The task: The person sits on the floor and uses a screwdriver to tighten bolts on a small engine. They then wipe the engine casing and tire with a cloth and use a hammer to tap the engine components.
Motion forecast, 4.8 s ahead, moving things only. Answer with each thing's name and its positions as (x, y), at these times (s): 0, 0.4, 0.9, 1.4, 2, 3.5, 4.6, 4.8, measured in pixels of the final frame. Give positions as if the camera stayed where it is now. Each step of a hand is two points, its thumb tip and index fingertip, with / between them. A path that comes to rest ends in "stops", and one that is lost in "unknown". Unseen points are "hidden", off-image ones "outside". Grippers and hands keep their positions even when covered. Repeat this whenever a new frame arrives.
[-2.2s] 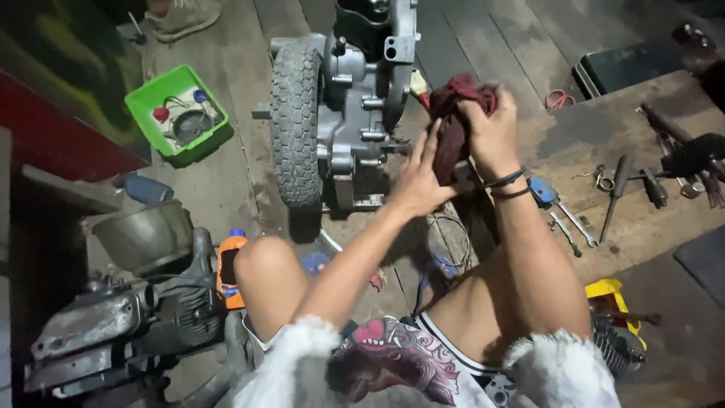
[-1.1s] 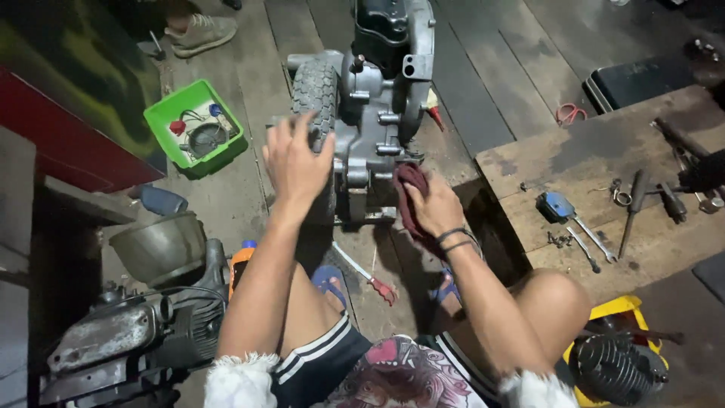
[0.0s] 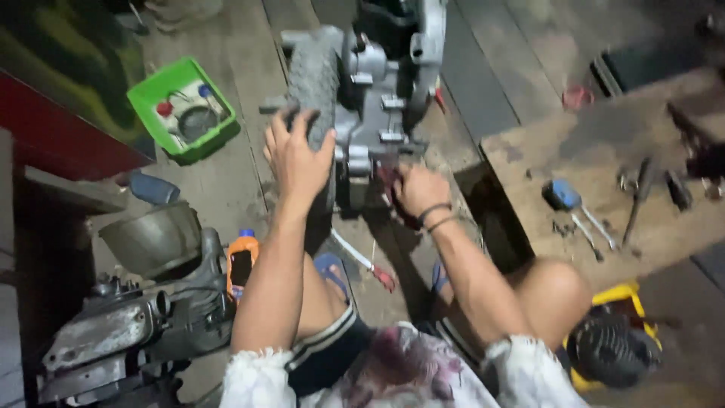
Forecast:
maroon cloth rag: (391, 185) (439, 183) (419, 173) (413, 151) (400, 168) (545, 105) (575, 130) (582, 122)
left hand: (336, 135)/(316, 114) (339, 135)/(321, 112) (339, 134)/(317, 120) (338, 131)/(317, 112) (340, 137)/(321, 116) (330, 145)/(317, 125) (297, 168)/(289, 163) (298, 164)/(288, 183)
right hand: (398, 183)/(404, 178) (437, 177)/(441, 176) (425, 184)/(426, 162) (416, 164)/(423, 140) (407, 177)/(401, 154) (582, 85)/(618, 67) (609, 130)/(654, 114) (611, 122)/(661, 112)

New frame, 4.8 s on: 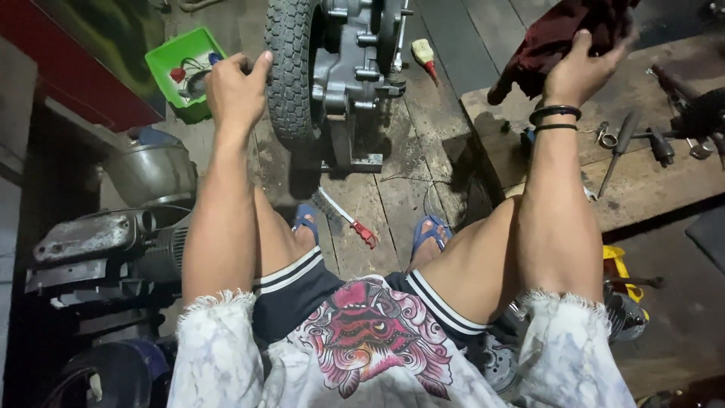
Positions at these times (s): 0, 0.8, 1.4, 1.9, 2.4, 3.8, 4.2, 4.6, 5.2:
maroon cloth rag: (557, 40) (572, 48) (546, 78) (523, 78) (517, 74) (539, 67) (540, 71) (539, 74) (533, 74)
grey treaded scooter wheel: (293, 68) (293, 68) (295, 65) (296, 63) (292, 60) (290, 49) (290, 51) (290, 51) (288, 45)
left hand: (266, 55)/(259, 80) (254, 19)/(252, 25) (288, 61)/(247, 29) (289, 77)/(250, 40) (287, 57)/(248, 24) (287, 76)/(253, 38) (286, 66)/(253, 34) (289, 70)/(255, 29) (289, 67)/(255, 21)
right hand: (586, 37)/(634, 16) (607, 35)/(642, 32) (568, 67)/(596, 65) (561, 62)/(577, 55) (543, 58)/(553, 48) (493, 58)/(506, 51) (494, 65)/(505, 58) (489, 76)/(495, 69) (353, 225)/(359, 217)

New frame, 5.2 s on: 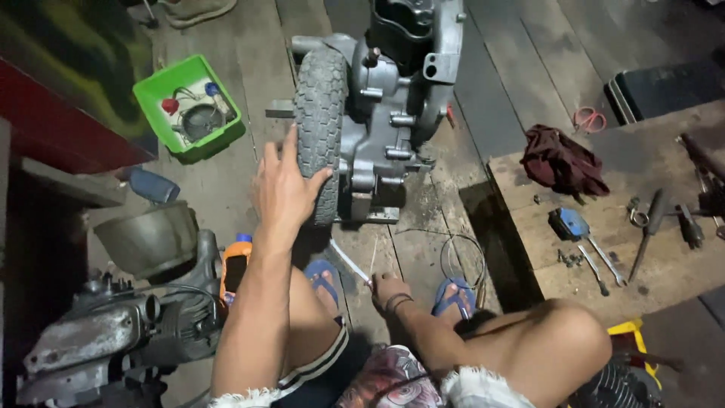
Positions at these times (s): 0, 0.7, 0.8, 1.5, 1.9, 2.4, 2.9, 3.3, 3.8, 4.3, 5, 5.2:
long yellow-handled screwdriver: hidden hidden hidden hidden hidden (473, 276) (478, 184) (469, 178) (475, 178) (483, 175) (521, 171) (525, 162)
grey treaded scooter wheel: (321, 133) (322, 130) (322, 130) (322, 130) (322, 130) (322, 134) (320, 131) (320, 130) (318, 130) (321, 135) (322, 148) (322, 146)
left hand: (329, 176)/(294, 129) (440, 223)/(430, 215) (455, 223)/(445, 210) (433, 230)/(436, 202) (411, 247)/(413, 211) (344, 175)/(328, 147) (349, 149)/(317, 94) (347, 167)/(314, 113) (345, 147)/(314, 95) (344, 167)/(315, 115) (319, 267)/(314, 250) (329, 214)/(322, 197)
right hand: (372, 291)/(377, 279) (475, 258)/(479, 264) (489, 263)/(498, 263) (492, 288)/(494, 293) (486, 287)/(492, 290) (473, 275)/(475, 280) (485, 202)/(477, 188) (472, 187)/(464, 180) (491, 189)/(475, 175) (499, 190)/(484, 172) (521, 175)/(520, 168) (527, 169)/(526, 161)

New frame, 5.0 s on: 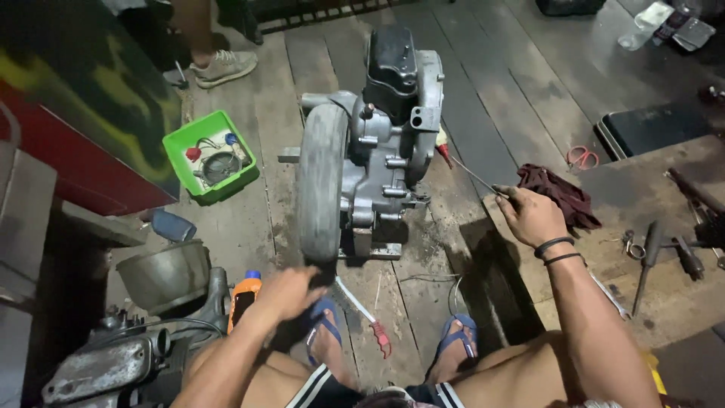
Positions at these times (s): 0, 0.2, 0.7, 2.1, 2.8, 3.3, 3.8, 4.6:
long yellow-handled screwdriver: (504, 196) (507, 188) (510, 183) (500, 187) (415, 194) (417, 192) (421, 188) (424, 190)
left hand: (320, 292)/(316, 276) (327, 239)/(321, 223) (333, 210)/(316, 175) (323, 302)/(324, 278) (395, 261)/(395, 236) stops
right hand: (504, 200)/(504, 194) (508, 194)/(508, 187) (512, 190)/(513, 180) (493, 179)/(492, 150) (415, 197)/(424, 201) (410, 195)/(416, 193) (415, 182)/(421, 188) (418, 189)/(417, 185)

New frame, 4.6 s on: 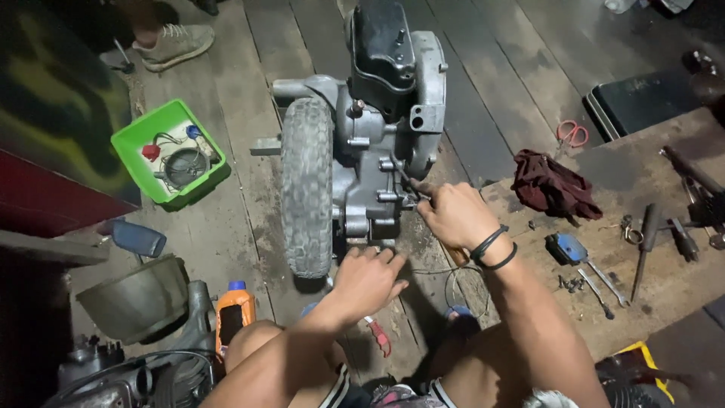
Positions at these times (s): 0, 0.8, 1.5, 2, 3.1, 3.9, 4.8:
long yellow-handled screwdriver: (431, 205) (437, 199) (434, 202) (440, 203) (416, 195) (418, 191) (426, 181)
left hand: (402, 283)/(399, 257) (401, 287)/(402, 258) (405, 288)/(405, 258) (405, 287)/(406, 259) (417, 285)/(415, 259) (417, 285)/(416, 256) (408, 275)/(411, 260)
right hand: (425, 206)/(421, 198) (434, 194)/(443, 202) (428, 197)/(438, 202) (426, 196)/(428, 201) (417, 192)/(415, 187) (420, 189)/(417, 183) (423, 187)/(427, 184)

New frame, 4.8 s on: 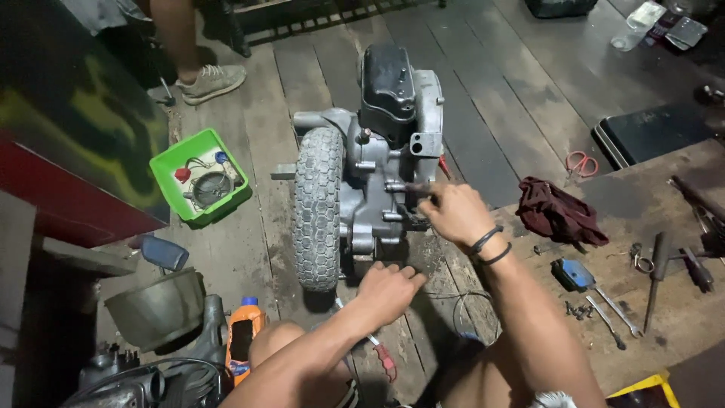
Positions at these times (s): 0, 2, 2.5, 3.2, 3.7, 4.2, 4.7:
long yellow-handled screwdriver: (428, 202) (456, 233) (464, 245) (577, 155) (451, 86) (445, 79) (449, 92)
left hand: (413, 293)/(417, 278) outside (359, 217)/(353, 193) (355, 196)/(339, 166) (351, 184)/(336, 161) stops
right hand: (425, 207)/(430, 205) (438, 238)/(436, 219) (457, 234)/(452, 206) (542, 134)/(530, 133) (438, 84)/(446, 100) (434, 79)/(447, 100) (439, 89)/(445, 104)

